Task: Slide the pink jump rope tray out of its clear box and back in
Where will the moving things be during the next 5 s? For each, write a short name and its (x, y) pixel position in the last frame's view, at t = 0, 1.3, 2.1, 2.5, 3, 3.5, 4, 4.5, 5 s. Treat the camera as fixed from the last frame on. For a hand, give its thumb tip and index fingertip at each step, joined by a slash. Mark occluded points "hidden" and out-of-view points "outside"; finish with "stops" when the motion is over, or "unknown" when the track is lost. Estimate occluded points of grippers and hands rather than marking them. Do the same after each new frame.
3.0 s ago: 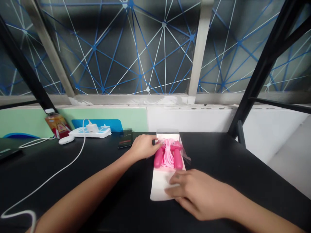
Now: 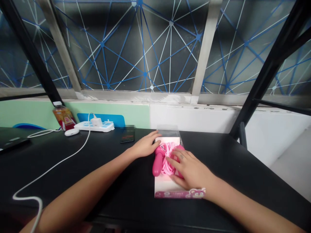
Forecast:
pink jump rope: (168, 160) (162, 166) (168, 165) (168, 166) (169, 161) (169, 160) (168, 154) (169, 153) (169, 144)
pink and white cardboard tray: (171, 179) (169, 189) (174, 188) (174, 188) (170, 193) (169, 187) (173, 176) (170, 174) (169, 158)
clear plastic box: (168, 133) (168, 133) (169, 132) (169, 132) (169, 132) (168, 133) (167, 135) (170, 141) (170, 142)
left hand: (160, 141)/(162, 136) (162, 134)/(164, 129) (165, 154)/(161, 151) (163, 157)/(156, 155) (165, 157)/(159, 154) (159, 139)/(160, 137) (155, 142)/(160, 139) (156, 149)/(164, 145) (159, 148)/(165, 146)
right hand: (173, 175)/(165, 158) (169, 205)/(160, 185) (178, 158)/(181, 157) (178, 156)/(178, 154) (166, 196)/(157, 172) (166, 188)/(160, 172) (170, 169)/(162, 161) outside/(161, 206) (174, 188)/(165, 170)

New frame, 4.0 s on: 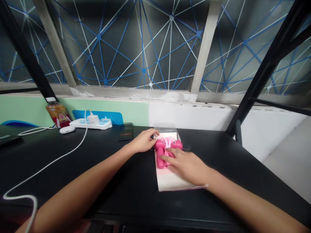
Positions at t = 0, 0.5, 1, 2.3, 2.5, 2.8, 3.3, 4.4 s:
pink jump rope: (167, 150) (168, 150) (168, 141) (168, 133) stops
pink and white cardboard tray: (172, 172) (168, 170) (168, 154) (168, 142) stops
clear plastic box: (166, 132) (169, 138) stops
left hand: (154, 139)/(159, 136) (155, 145)/(163, 142) (158, 145)/(164, 143) (162, 146)/(165, 139) (161, 145)/(164, 140) (161, 146)/(163, 139) (161, 145)/(161, 141) (161, 149)/(163, 140)
right hand: (169, 165)/(161, 158) (168, 226)/(160, 200) (173, 183)/(164, 166) (179, 148)/(176, 138) (180, 146)/(176, 141) (180, 147)/(177, 142) (178, 146)/(178, 144) (179, 151)/(177, 144)

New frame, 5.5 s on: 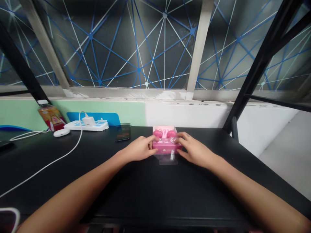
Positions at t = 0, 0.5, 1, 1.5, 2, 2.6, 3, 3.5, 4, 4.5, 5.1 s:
pink jump rope: (165, 134) (165, 134) (165, 134) (165, 134) (165, 134) (165, 134) (165, 134) (166, 135) (165, 139) (164, 138) (165, 165)
pink and white cardboard tray: (166, 144) (166, 144) (166, 144) (166, 144) (166, 144) (166, 144) (166, 144) (167, 146) (167, 151) (165, 153) (168, 183)
clear plastic box: (165, 139) (165, 139) (165, 139) (166, 139) (165, 140) (165, 140) (165, 140) (167, 140) (166, 139) (165, 137) (165, 130)
left hand: (156, 150)/(159, 142) (156, 150)/(159, 143) (157, 150)/(159, 143) (159, 148)/(159, 143) (159, 150)/(158, 145) (159, 149)/(160, 143) (156, 149)/(160, 143) (157, 147)/(162, 144) (159, 146)/(161, 143) (158, 142)/(158, 139) (156, 135)/(157, 131)
right hand: (179, 149)/(174, 144) (178, 158)/(178, 154) (178, 162)/(174, 153) (179, 153)/(177, 152) (178, 148)/(172, 146) (178, 149)/(172, 145) (179, 149)/(173, 146) (179, 144)/(175, 145) (178, 163)/(170, 145) (175, 172)/(169, 174) (175, 170)/(169, 172)

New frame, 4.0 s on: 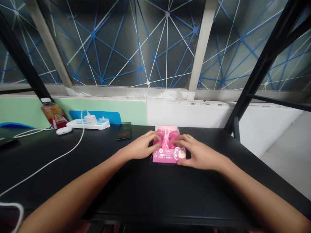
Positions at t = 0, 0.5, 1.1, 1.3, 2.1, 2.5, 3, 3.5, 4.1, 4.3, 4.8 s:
pink jump rope: (167, 138) (166, 137) (167, 165) (167, 165) (167, 163) (167, 163) (168, 154) (166, 158) (168, 148) (169, 149) (168, 141)
pink and white cardboard tray: (168, 151) (167, 152) (170, 182) (170, 182) (170, 182) (170, 182) (170, 176) (169, 179) (168, 165) (168, 168) (168, 155)
clear plastic box: (168, 138) (167, 136) (166, 130) (166, 130) (166, 130) (166, 130) (167, 131) (163, 132) (169, 138) stops
left hand: (160, 145)/(162, 143) (159, 142)/(160, 139) (157, 134)/(158, 130) (160, 149)/(159, 145) (159, 155)/(157, 151) (162, 154)/(158, 151) (157, 139)/(160, 130) (155, 138)/(156, 135) (155, 145)/(164, 142) (155, 145)/(163, 142) (156, 145)/(162, 145)
right hand: (179, 163)/(172, 145) (176, 172)/(170, 174) (177, 169)/(171, 171) (176, 157)/(175, 147) (177, 155)/(174, 151) (171, 163)/(169, 153) (173, 172)/(163, 165) (170, 176)/(161, 169) (167, 176)/(162, 164) (170, 218)/(161, 192) (172, 182)/(164, 165)

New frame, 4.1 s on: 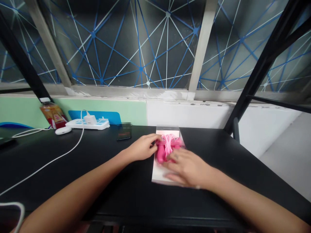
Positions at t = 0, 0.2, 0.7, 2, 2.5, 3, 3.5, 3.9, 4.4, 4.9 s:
pink jump rope: (168, 148) (169, 149) (168, 140) (167, 132) stops
pink and white cardboard tray: (168, 164) (168, 168) (167, 154) (168, 142) stops
right hand: (167, 175)/(162, 164) (170, 218)/(161, 192) (172, 182)/(164, 164) (181, 149)/(178, 145) (182, 151)/(178, 145) (180, 151)/(177, 153) (179, 159)/(176, 153) (178, 161)/(176, 154) (179, 163)/(175, 153) (180, 148)/(175, 143)

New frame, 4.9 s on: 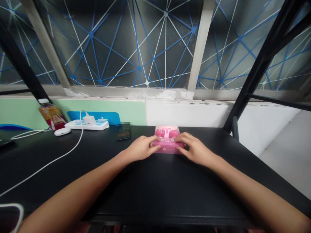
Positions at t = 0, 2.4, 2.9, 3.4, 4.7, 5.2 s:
pink jump rope: (167, 133) (167, 133) (167, 133) (167, 133) (163, 136) (163, 139)
pink and white cardboard tray: (167, 143) (167, 143) (167, 143) (167, 143) (164, 147) (164, 151)

